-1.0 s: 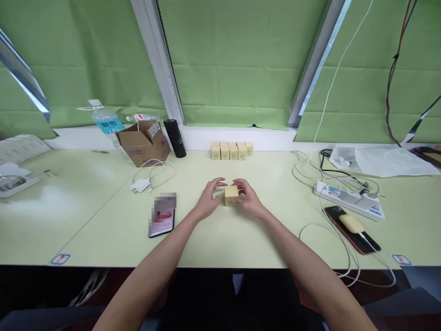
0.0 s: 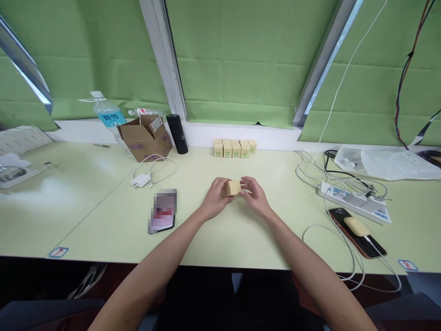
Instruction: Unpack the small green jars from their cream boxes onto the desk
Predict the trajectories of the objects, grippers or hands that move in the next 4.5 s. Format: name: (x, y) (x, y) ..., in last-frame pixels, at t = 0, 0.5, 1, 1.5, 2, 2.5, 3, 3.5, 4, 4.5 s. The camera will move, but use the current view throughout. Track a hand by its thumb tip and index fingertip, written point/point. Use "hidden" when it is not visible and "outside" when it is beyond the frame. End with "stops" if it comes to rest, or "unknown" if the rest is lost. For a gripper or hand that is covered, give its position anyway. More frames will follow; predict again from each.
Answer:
left hand: (233, 197)/(233, 183) (227, 195)/(236, 181) (227, 194)/(239, 187) (233, 194)/(230, 180) (233, 191)/(227, 179) (226, 180)/(237, 184) (232, 185)/(230, 184) (233, 192)/(222, 182) (234, 194)/(224, 182) (236, 198)/(233, 183)
right hand: (239, 190)/(241, 180) (238, 194)/(240, 178) (238, 197)/(240, 178) (243, 194)/(246, 176) (251, 180)/(252, 173) (236, 196)/(235, 178) (237, 194)/(240, 176) (246, 189)/(240, 184) (249, 187)/(243, 190) (246, 189)/(244, 197)

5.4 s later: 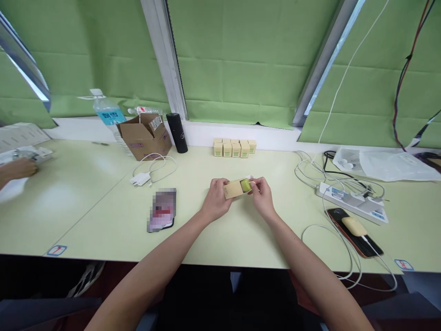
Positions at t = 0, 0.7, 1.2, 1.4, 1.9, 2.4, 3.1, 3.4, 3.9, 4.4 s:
small cream box: (234, 189) (225, 184) (225, 182) (225, 182) (225, 182) (230, 182) (220, 177) (218, 175) (228, 174) (240, 179)
small green jar: (246, 186) (257, 181) (254, 187) (253, 186) (257, 184) (258, 183) (258, 183) (258, 183) hidden hidden
clear plastic cover: hidden hidden hidden hidden hidden hidden (251, 177) (244, 187) hidden hidden
left hand: (232, 197)/(229, 185) (228, 191)/(219, 182) (228, 190)/(219, 179) (228, 189)/(219, 177) (227, 188)/(220, 177) (226, 188)/(227, 176) (221, 184)/(214, 173) (223, 183)/(212, 174) (221, 174)/(231, 181) (222, 176)/(241, 189)
right hand: (250, 181)/(252, 185) (261, 175)/(263, 180) (258, 182)/(259, 185) (259, 181)/(258, 180) (269, 179)/(265, 176) (237, 190)/(234, 179) (255, 181)/(252, 179) (251, 194)/(243, 193) (241, 187)/(245, 173) (245, 183)/(238, 178)

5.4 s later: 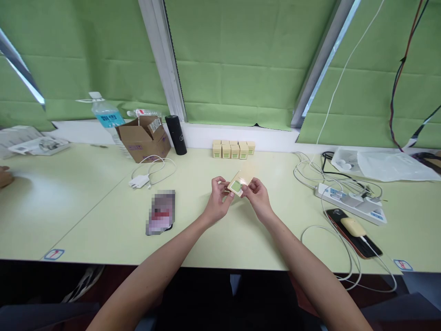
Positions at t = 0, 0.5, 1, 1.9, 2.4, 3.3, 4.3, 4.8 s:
small cream box: (238, 184) (237, 181) (240, 181) (249, 176) (245, 180) (237, 189) (198, 171) (198, 170)
left hand: (235, 192)/(225, 184) (237, 194)/(224, 185) (236, 193)/(228, 184) (233, 196)/(240, 188) (234, 194)/(239, 194) (234, 188)/(228, 195) (194, 173)/(187, 165) (218, 181)/(220, 175)
right hand: (241, 185)/(245, 180) (235, 190)/(241, 184) (246, 182)/(245, 181) (250, 178)/(248, 183) (247, 182)/(245, 180) (239, 187)/(241, 188) (265, 175)/(261, 177) (268, 178)/(263, 179)

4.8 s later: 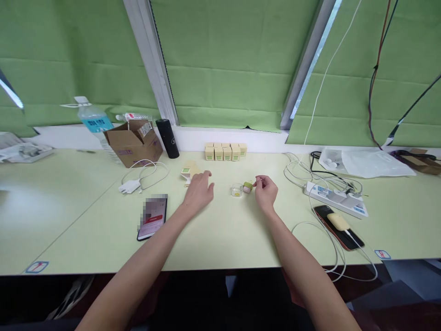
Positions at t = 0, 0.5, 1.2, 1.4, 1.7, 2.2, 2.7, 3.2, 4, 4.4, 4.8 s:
small green jar: (247, 188) (251, 183) (214, 181) (215, 181) (217, 183) (217, 185) (222, 185) (224, 186) (225, 186) (221, 183) (222, 184)
clear plastic cover: (236, 190) (236, 190) (236, 189) (250, 174) (257, 173) stops
small pinkish-white insert: hidden hidden (219, 181) (220, 181) (222, 183) (222, 184) (225, 186) (227, 189) (230, 186) (250, 173) (244, 175)
left hand: (211, 184)/(212, 177) (226, 195)/(229, 188) (224, 185)/(217, 175) (223, 186)/(216, 177) (226, 188)/(219, 179) (226, 189)/(218, 181) (226, 188)/(226, 180) (226, 188)/(228, 183) (229, 193)/(228, 182) (223, 190)/(220, 180) (223, 190)/(221, 179)
right hand: (259, 179)/(255, 179) (248, 183)/(252, 182) (238, 192)/(236, 187) (252, 180)/(247, 180) (261, 180)/(256, 178) (230, 189)/(224, 177) (232, 192)/(223, 183) (229, 191)/(224, 184) (231, 189)/(228, 184) (250, 175)/(251, 170) (249, 179)/(243, 177)

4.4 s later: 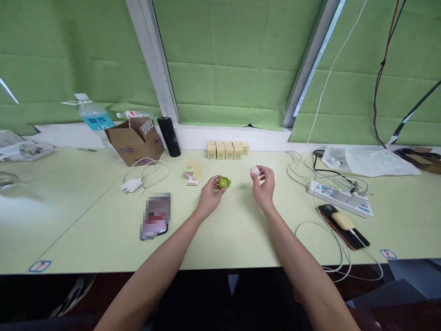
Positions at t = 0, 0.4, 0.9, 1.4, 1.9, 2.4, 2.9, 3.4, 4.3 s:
small green jar: (224, 182) (225, 183) (225, 183) (224, 181) (230, 186) (232, 189) (237, 182) (231, 186) (231, 188)
small pinkish-white insert: (254, 172) (247, 174) stops
left hand: (226, 189)/(222, 179) (226, 189)/(223, 178) (226, 189)/(223, 178) (226, 188)/(222, 176) (232, 194)/(229, 182) (233, 196)/(232, 184) (226, 184)/(228, 185) (227, 184)/(226, 196) (227, 185)/(234, 191)
right hand: (253, 174)/(255, 169) (251, 177)/(246, 176) (250, 179)/(245, 172) (231, 189)/(231, 194) (237, 188)/(230, 187) (237, 189)/(231, 190) (236, 187)/(235, 176) (231, 192)/(229, 181) (230, 192)/(228, 186)

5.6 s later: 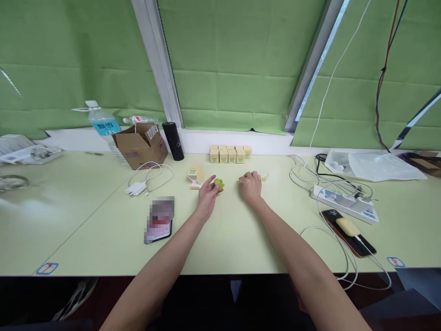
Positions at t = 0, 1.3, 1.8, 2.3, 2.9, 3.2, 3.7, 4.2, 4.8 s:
small green jar: (218, 185) (212, 179) stops
small cream box: (248, 152) (248, 152) (248, 152) (247, 151) (246, 152) (247, 153) (231, 197) (228, 205) (229, 194)
left hand: (221, 185)/(216, 177) (213, 183)/(208, 180) (229, 205)/(230, 208) (226, 199)/(230, 202) (229, 199)/(233, 202) (228, 198)/(231, 202) (214, 186)/(217, 183) (220, 209)/(232, 195) (229, 202)/(230, 189)
right hand: (243, 183)/(239, 183) (237, 206)/(235, 206) (245, 186)/(242, 187) (248, 160)/(246, 149) (248, 158)/(246, 149) (251, 157)/(250, 150) (233, 202)/(232, 187) (240, 208)/(237, 195) (233, 192)/(236, 183)

